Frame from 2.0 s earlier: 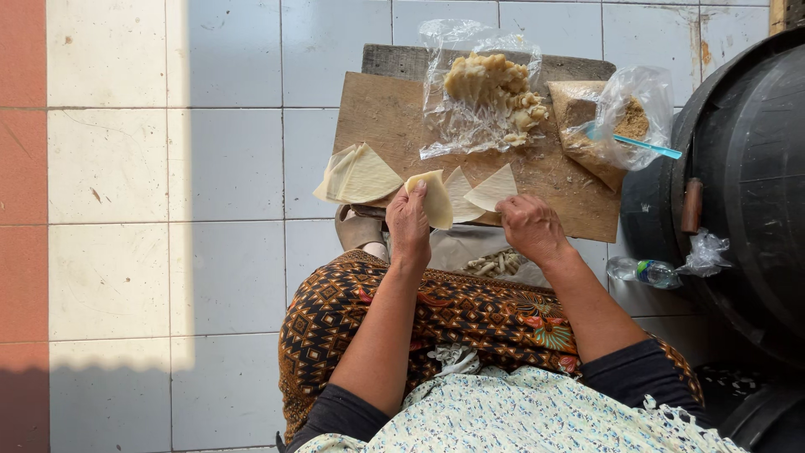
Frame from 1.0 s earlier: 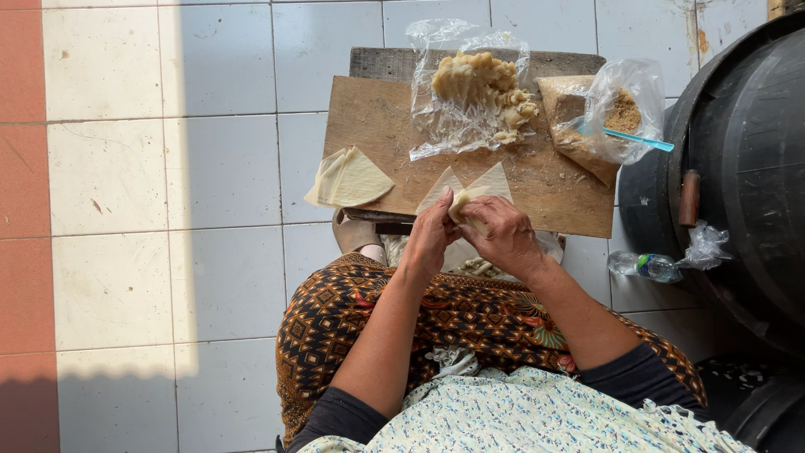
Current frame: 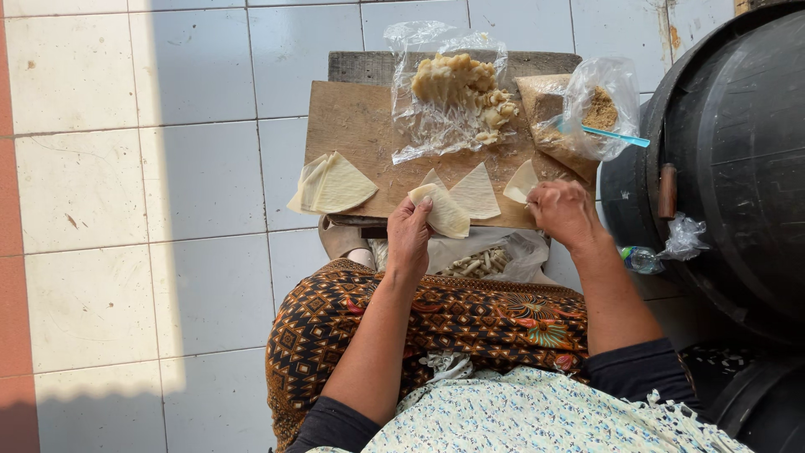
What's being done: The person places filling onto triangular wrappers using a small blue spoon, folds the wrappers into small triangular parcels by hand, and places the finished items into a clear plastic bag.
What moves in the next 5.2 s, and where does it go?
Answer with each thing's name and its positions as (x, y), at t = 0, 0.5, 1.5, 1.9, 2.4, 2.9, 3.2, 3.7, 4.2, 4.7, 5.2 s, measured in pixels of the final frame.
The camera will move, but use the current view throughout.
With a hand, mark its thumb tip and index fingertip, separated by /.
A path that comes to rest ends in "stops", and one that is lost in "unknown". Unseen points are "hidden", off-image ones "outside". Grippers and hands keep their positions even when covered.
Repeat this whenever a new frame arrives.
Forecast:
triangular pastry wrapper: hidden (456, 215) (565, 150) (555, 187) (556, 188) (554, 193) (558, 180) (408, 160) (396, 201) (403, 189) (537, 162)
triangular pastry wrapper: (441, 210) (452, 214) (428, 206) (399, 190) (395, 186) (353, 188) (349, 183) stops
left hand: (428, 196)/(438, 191) (434, 199)/(449, 201) (423, 201)/(426, 190) (393, 181)/(395, 174) (388, 177)/(390, 170) (344, 187)/(306, 178) (358, 181)/(345, 172) (346, 184)/(347, 178) (374, 191)/(369, 183) (379, 195)/(371, 190) (387, 191)/(372, 187)
right hand: (528, 203)/(529, 198) (482, 219)/(481, 210) (572, 161)/(575, 153) (566, 208)/(566, 200) (565, 210)/(566, 204) (579, 196)/(581, 193) (591, 178)/(586, 172) (421, 181)/(425, 173) (419, 199)/(418, 177) (423, 197)/(421, 191) (559, 170)/(561, 163)

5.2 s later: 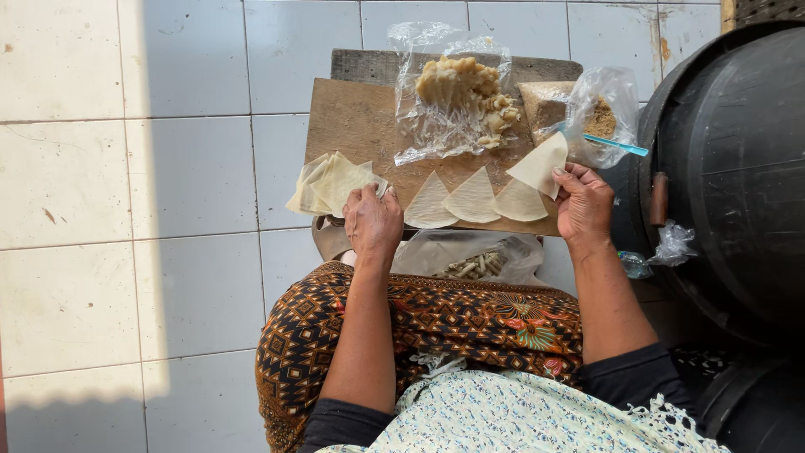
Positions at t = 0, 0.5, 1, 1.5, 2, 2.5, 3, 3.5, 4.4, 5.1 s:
triangular pastry wrapper: (542, 166) (566, 192) stops
left hand: (391, 191)/(374, 186) (424, 182)/(406, 177) (444, 197)/(425, 185) (440, 204)/(422, 190) (457, 228)/(449, 214) (450, 231)/(452, 211) (446, 234)/(449, 215) (432, 226)/(428, 202) (453, 216)/(448, 192) (489, 229)/(497, 207)
right hand: (560, 174)/(562, 167) (573, 217)/(566, 218) (519, 162)/(497, 133) (491, 129)/(481, 122) (511, 197)/(486, 170) (512, 186)/(488, 163) (510, 181)/(486, 167) (463, 189)/(442, 167) (570, 194)/(546, 177) (537, 194)/(528, 182)

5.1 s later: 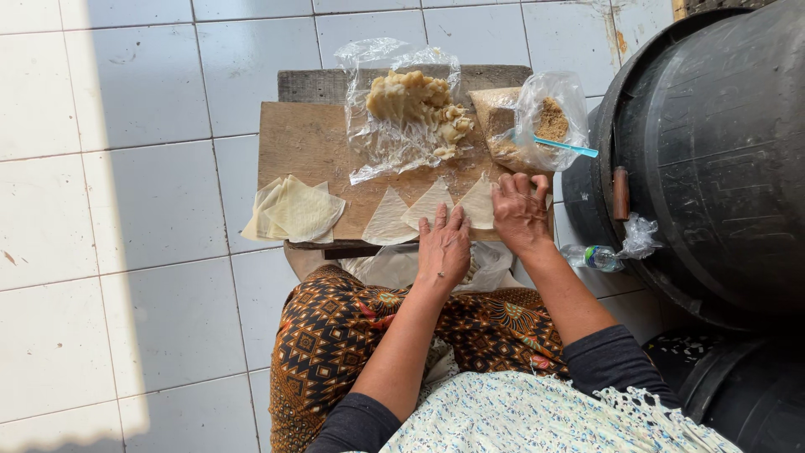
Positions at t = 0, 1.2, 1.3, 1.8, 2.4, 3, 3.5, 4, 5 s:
left hand: (458, 238)/(465, 215) (463, 240)/(464, 218) (462, 241)/(464, 218) (466, 241)/(464, 222) (461, 240)/(462, 228) (515, 250)/(515, 222) (503, 242)/(512, 219) (503, 240)/(508, 225) (477, 240)/(474, 217)
right hand: (502, 200)/(493, 189) (498, 197)/(501, 195) (500, 185)/(504, 189) (516, 161)/(508, 150) (446, 146)/(436, 140) (513, 204)/(503, 174) (518, 204)/(511, 170) (533, 198)/(521, 203) (562, 139)/(566, 134)

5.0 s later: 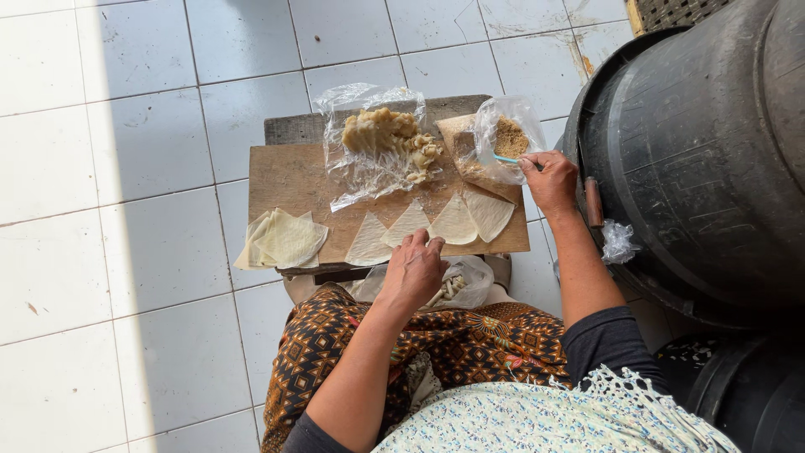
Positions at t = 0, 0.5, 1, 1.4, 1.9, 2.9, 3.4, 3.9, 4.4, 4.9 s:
small blue plastic spoon: (511, 160) (519, 140) (514, 169) (513, 164) (533, 165) (481, 217) (482, 215) (481, 215) (451, 224) (440, 225)
left hand: (445, 265)/(440, 242) (441, 266)/(436, 245) (437, 263)/(431, 243) (436, 263)/(430, 243) (432, 259)/(425, 237) (419, 248)/(408, 226) (411, 244)/(400, 223) (411, 244)/(399, 221) (403, 238)/(389, 217) (398, 235)/(384, 217)
right hand: (522, 161)/(525, 156) (534, 151)/(533, 140) (513, 171)/(513, 165) (514, 168)/(505, 157) (546, 171)/(543, 161) (497, 219)/(491, 211) (499, 218)/(494, 210) (500, 217)/(494, 209) (473, 226)/(466, 219) (462, 227)/(453, 220)

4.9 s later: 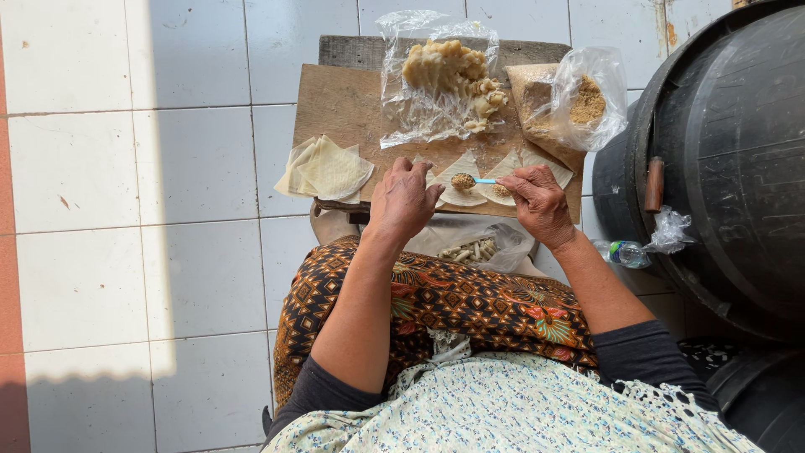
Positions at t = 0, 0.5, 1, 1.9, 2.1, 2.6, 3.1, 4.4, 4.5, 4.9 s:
small blue plastic spoon: (487, 181) (487, 179) (487, 178) (485, 179) (487, 179) (437, 189) (442, 189) stops
left hand: (441, 186)/(428, 165) (442, 188)/(429, 167) (443, 188)/(431, 165) (445, 187)/(432, 167) (442, 184)/(429, 163) (407, 163)/(392, 149) (412, 166)/(397, 151) (422, 168)/(406, 153) stops
right hand: (508, 187)/(501, 179) (506, 186)/(501, 178) (507, 184)/(502, 177) (506, 185)/(501, 177) (508, 185)/(504, 175) (459, 193)/(452, 187) (465, 194)/(458, 187) stops

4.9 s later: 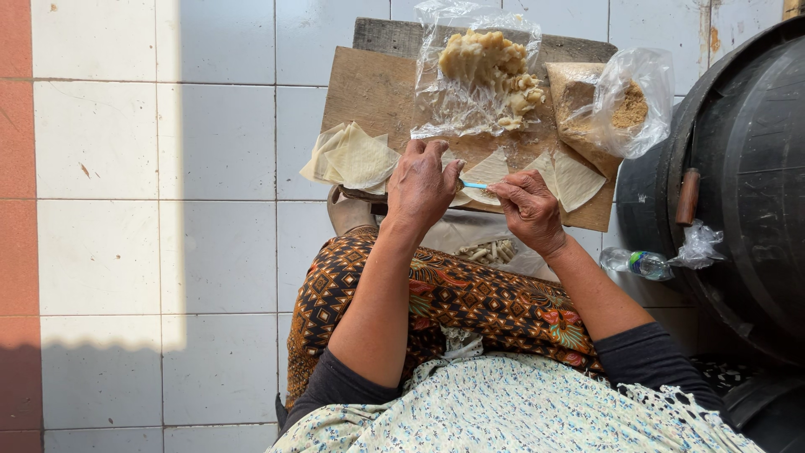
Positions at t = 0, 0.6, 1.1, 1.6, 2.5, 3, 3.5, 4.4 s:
small blue plastic spoon: (477, 185) (601, 182) (603, 189) (603, 191) (623, 123) (619, 133) stops
left hand: (459, 162)/(443, 146) (470, 165)/(454, 147) (477, 168)/(461, 150) (476, 169)/(461, 151) (476, 175)/(463, 157) (449, 172)/(438, 158) (407, 197)/(392, 191) (415, 188)/(411, 187)
right hand: (498, 193)/(492, 186) (617, 193)/(617, 184) (616, 201)/(614, 193) (615, 200)/(615, 191) (634, 144)/(635, 128) (515, 204)/(513, 195) (458, 224)/(461, 215) (453, 216)/(455, 196)

